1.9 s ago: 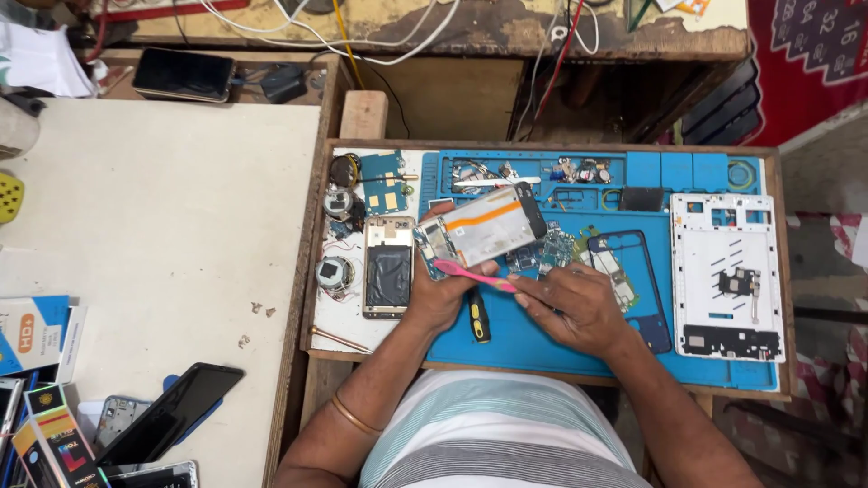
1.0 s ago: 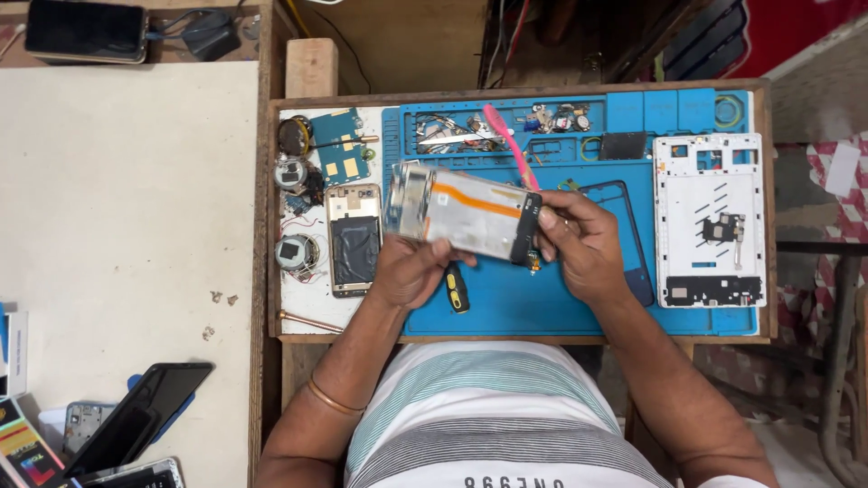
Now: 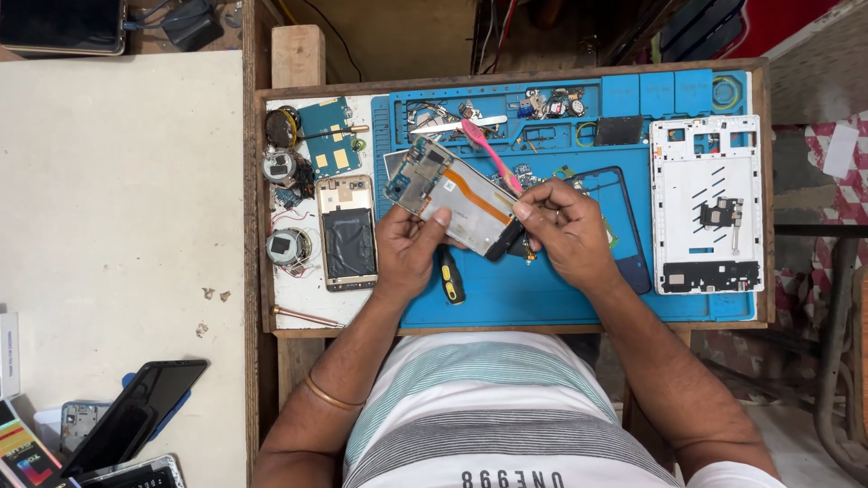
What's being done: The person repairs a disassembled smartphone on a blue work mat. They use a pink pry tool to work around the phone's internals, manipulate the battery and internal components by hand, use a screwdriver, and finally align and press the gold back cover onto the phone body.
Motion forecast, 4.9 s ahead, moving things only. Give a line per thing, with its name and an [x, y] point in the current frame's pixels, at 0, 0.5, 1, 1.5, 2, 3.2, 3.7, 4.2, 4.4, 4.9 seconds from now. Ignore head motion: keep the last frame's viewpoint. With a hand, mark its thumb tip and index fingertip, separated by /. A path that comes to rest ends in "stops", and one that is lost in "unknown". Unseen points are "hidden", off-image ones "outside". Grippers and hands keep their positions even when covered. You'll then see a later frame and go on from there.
opened smartphone body: [456, 198] [450, 202] [452, 207] [450, 201] [429, 217] [459, 331] [516, 295] [521, 302] [529, 294] [531, 295]
pink toothbrush tool: [506, 172] [499, 186] [509, 178] [505, 176] [477, 206] [437, 242] [507, 192] [513, 198] [529, 189] [528, 194]
black and yellow screwdriver: [449, 272] [449, 272] [449, 272] [449, 272] [449, 272] [449, 272] [449, 272] [473, 415] [493, 403] hidden
left hand: [442, 212]/[446, 195] [430, 210]/[436, 194] [439, 229]/[444, 215] [433, 220]/[438, 204] [410, 226]/[409, 198] [439, 324]/[454, 299] [433, 350]/[405, 283] [480, 406]/[481, 319] [489, 396]/[495, 334] [485, 409]/[494, 323]
right hand: [521, 209]/[519, 212] [528, 215]/[517, 223] [517, 221]/[518, 217] [520, 222]/[517, 214] [499, 253]/[500, 246] [481, 308]/[476, 299] [557, 264]/[536, 248] [565, 269]/[541, 253] [577, 261]/[553, 245] [574, 267]/[553, 252]

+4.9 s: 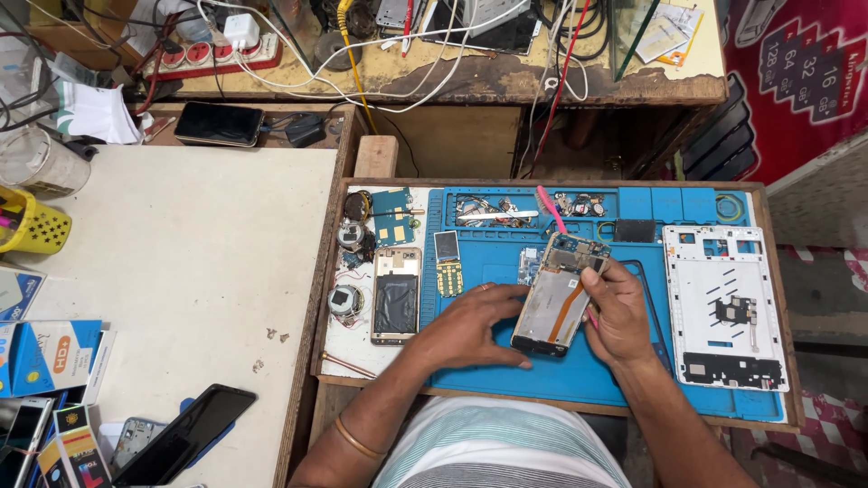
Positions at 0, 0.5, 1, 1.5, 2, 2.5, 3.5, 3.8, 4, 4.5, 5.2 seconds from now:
opened smartphone body: [560, 294] [538, 302] [514, 302] [548, 292] [543, 292] [546, 292] [537, 294] [543, 287] [551, 287] [544, 285] [556, 292]
pink toothbrush tool: [560, 225] [535, 234] [486, 258] [519, 240] [514, 242] [517, 242] [505, 241] [504, 238] [511, 238] [518, 232] [536, 227]
black phone battery: [395, 304] [395, 304] [395, 304] [395, 304] [406, 303] [402, 311] [482, 297] [512, 305] [511, 295] [523, 321] [490, 293]
left hand: [524, 372]/[533, 313] [500, 307]/[520, 287] [489, 308]/[498, 291] [394, 312]/[376, 282] [401, 352]/[380, 288] [403, 355]/[378, 297] [485, 278]/[479, 268] [521, 279]/[519, 261] [524, 292]/[514, 254] [556, 330]/[544, 309] [500, 297]/[502, 277]
right hand: [590, 274]/[576, 266] [560, 279]/[553, 275] [524, 309]/[519, 295] [557, 298]/[547, 287] [553, 299]/[543, 287] [555, 299]/[545, 288] [551, 299]/[535, 290] [550, 301]/[533, 291] [559, 297]/[539, 287] [560, 302]/[544, 293] [571, 300]/[552, 286]

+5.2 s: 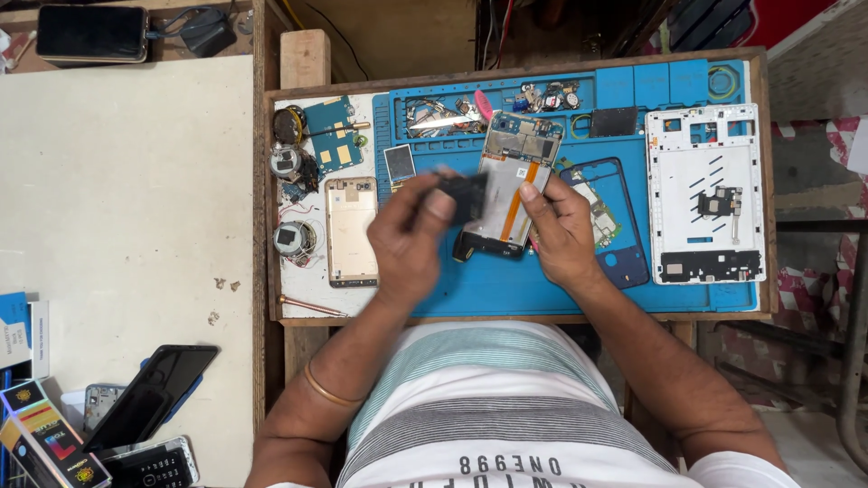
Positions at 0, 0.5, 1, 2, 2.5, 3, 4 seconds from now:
opened smartphone body: [513, 184] [513, 183] [512, 184] [514, 182] [509, 190] [503, 201] [485, 197]
pink toothbrush tool: [486, 108] [487, 112] [482, 114] [480, 112] [476, 120] [470, 143] [464, 135]
black phone battery: [461, 199] [395, 168] [410, 177] [491, 201] [504, 218] [500, 225] [489, 222]
left hand: [443, 194]/[444, 171] [339, 164]/[368, 123] [425, 187]/[405, 128] [488, 192]/[454, 144] [489, 209]/[473, 155] [483, 225]/[475, 187] [477, 214]/[438, 162]
right hand: [528, 191]/[509, 178] [534, 185]/[513, 172] [532, 188]/[512, 174] [536, 190]/[509, 184] [524, 201]/[506, 189] [506, 224]/[504, 195] [504, 225]/[503, 204]

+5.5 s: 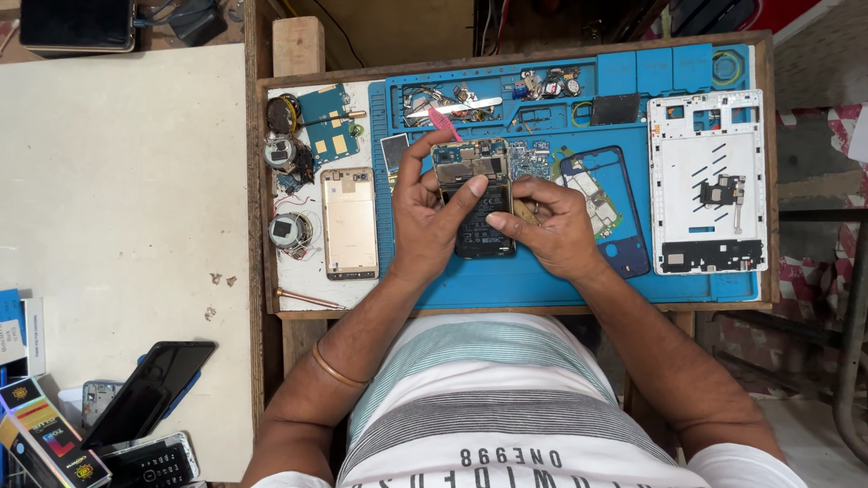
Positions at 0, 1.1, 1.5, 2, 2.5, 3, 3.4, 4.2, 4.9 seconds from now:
opened smartphone body: [476, 192] [431, 185] [433, 166] [427, 182] [434, 181] [432, 180] [431, 182] [431, 183] [427, 190]
black phone battery: [480, 217] [438, 200] [444, 180] [433, 197] [438, 198] [437, 198] [434, 202] [433, 201] [431, 209]
left hand: [478, 185]/[449, 135] [424, 156]/[397, 114] [406, 140]/[376, 108] [419, 150]/[387, 104] [425, 159]/[405, 117] [426, 159]/[403, 119] [422, 160]/[401, 119] [426, 166]/[403, 110] [424, 169]/[416, 131]
right hand: [494, 223]/[496, 201] [471, 221]/[466, 203] [471, 206]/[464, 199] [465, 210]/[460, 218] [465, 211]/[463, 210] [462, 214]/[459, 211] [460, 215]/[457, 209] [459, 219]/[456, 212] [454, 225]/[452, 218]

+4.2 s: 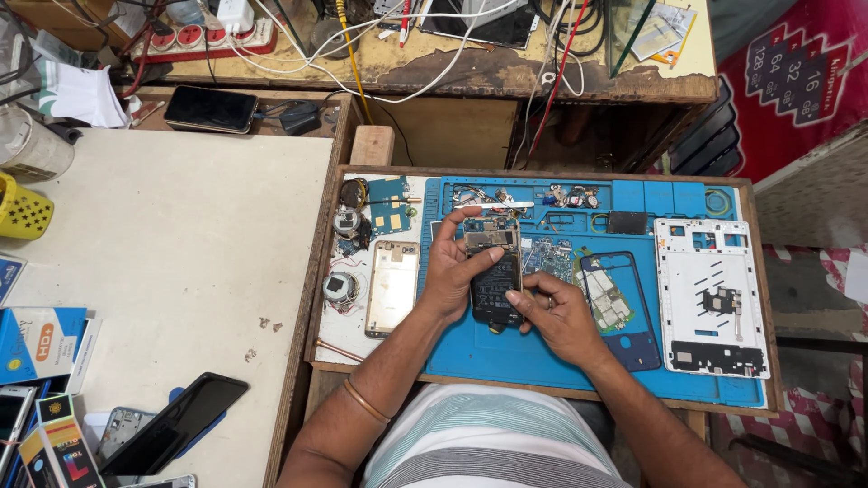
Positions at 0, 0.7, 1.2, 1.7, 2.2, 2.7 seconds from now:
left hand: [497, 253]/[481, 211] [495, 255]/[489, 227] stops

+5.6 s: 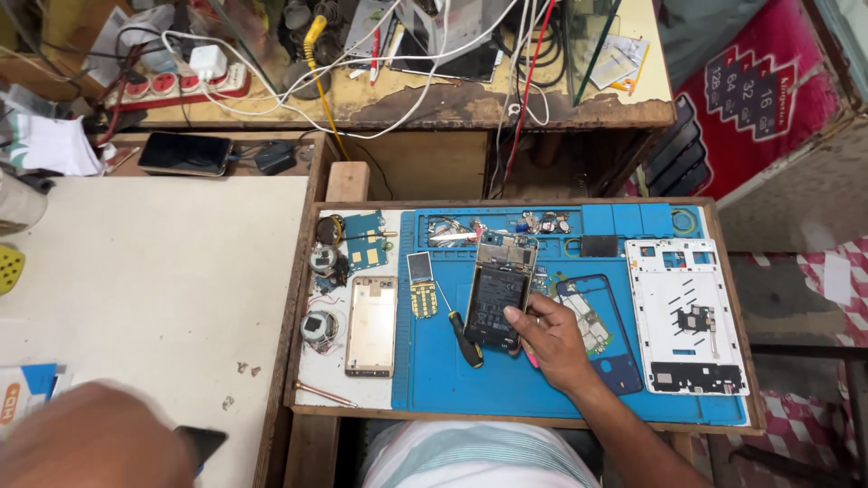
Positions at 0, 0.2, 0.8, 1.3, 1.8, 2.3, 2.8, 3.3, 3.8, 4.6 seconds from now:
pink toothbrush tool: [532, 357] [538, 359] hidden hidden hidden [521, 353] [527, 344] [487, 230] [472, 229] [527, 347]
right hand: [511, 313]/[499, 304] [515, 315]/[502, 305] [495, 314]/[489, 311] [496, 319]/[488, 316] [498, 318]/[489, 314] [497, 314]/[489, 312] [514, 298]/[501, 295] [528, 293]/[509, 301] [519, 303]/[506, 316] [511, 307]/[502, 316]

